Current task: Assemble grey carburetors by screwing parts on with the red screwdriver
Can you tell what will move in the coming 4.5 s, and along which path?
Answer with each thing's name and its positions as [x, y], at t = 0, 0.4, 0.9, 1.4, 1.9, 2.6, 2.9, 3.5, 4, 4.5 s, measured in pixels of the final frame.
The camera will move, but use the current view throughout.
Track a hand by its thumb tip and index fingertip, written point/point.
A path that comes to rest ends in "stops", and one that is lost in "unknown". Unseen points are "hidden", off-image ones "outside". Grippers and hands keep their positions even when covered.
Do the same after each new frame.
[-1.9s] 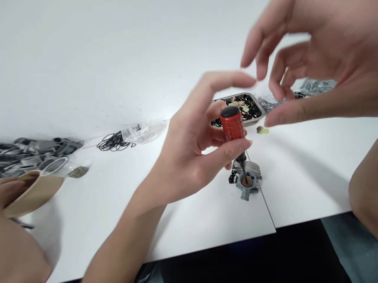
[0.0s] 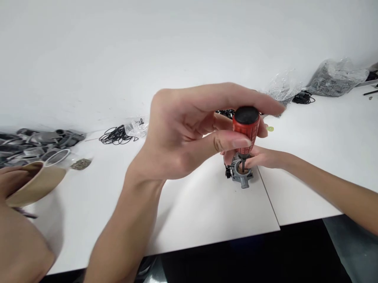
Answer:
red screwdriver: [245, 136] [246, 132] [246, 136] [245, 132] [238, 136] hidden hidden [243, 120] [246, 124] [239, 115]
left hand: [254, 143]/[300, 106] [284, 153]/[281, 118] [262, 133]/[281, 113] [278, 154]/[259, 129] [255, 120]/[269, 125] unknown
right hand: [241, 167]/[225, 156] [240, 168]/[225, 156] [241, 168]/[226, 157] [241, 168]/[226, 156] [241, 167]/[230, 159] [239, 168]/[227, 159] [237, 167]/[225, 159] [236, 168]/[231, 165] [241, 167]/[232, 159] [240, 168]/[229, 159]

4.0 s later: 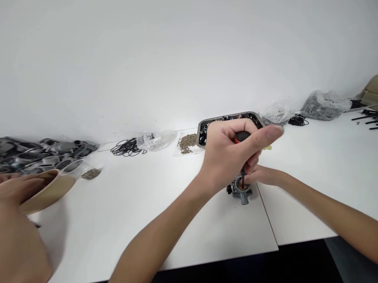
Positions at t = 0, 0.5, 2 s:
red screwdriver: [242, 153] [237, 148] [216, 172]
grey carburetor: [240, 188] [240, 188] [272, 164]
left hand: [285, 125]/[252, 156] [277, 142]/[231, 165] [213, 161]/[212, 167]
right hand: [240, 183]/[232, 176] [239, 185]/[230, 176] [279, 169]/[274, 165]

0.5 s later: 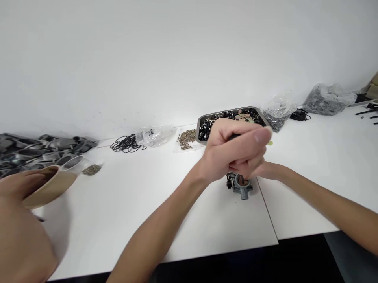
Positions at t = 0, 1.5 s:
red screwdriver: [237, 140] [216, 167]
grey carburetor: [240, 183] [273, 159]
left hand: [282, 132]/[231, 158] [213, 156]/[212, 162]
right hand: [240, 180]/[230, 171] [281, 163]/[275, 160]

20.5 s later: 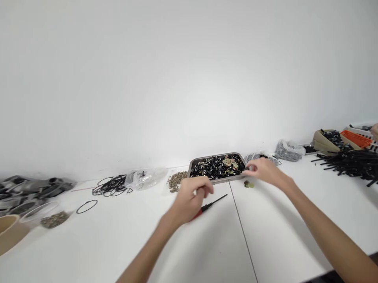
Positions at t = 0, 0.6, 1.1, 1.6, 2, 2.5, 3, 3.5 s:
small black cap: [247, 168] [223, 209] [223, 209] [220, 205] [220, 206] [220, 205] [219, 208] [220, 205]
left hand: [209, 189]/[211, 197] [225, 202]/[219, 199] [228, 211]/[223, 205] [221, 207]/[219, 200] [222, 206]/[220, 201] [223, 205]/[221, 204] [222, 207]/[218, 207] [222, 204]/[219, 204]
right hand: [243, 173]/[246, 173] [219, 213]/[225, 207] [221, 212]/[226, 207] [222, 210]/[220, 202] [222, 210]/[219, 203] [221, 210]/[218, 202] [219, 212]/[219, 205] [221, 207]/[218, 201]

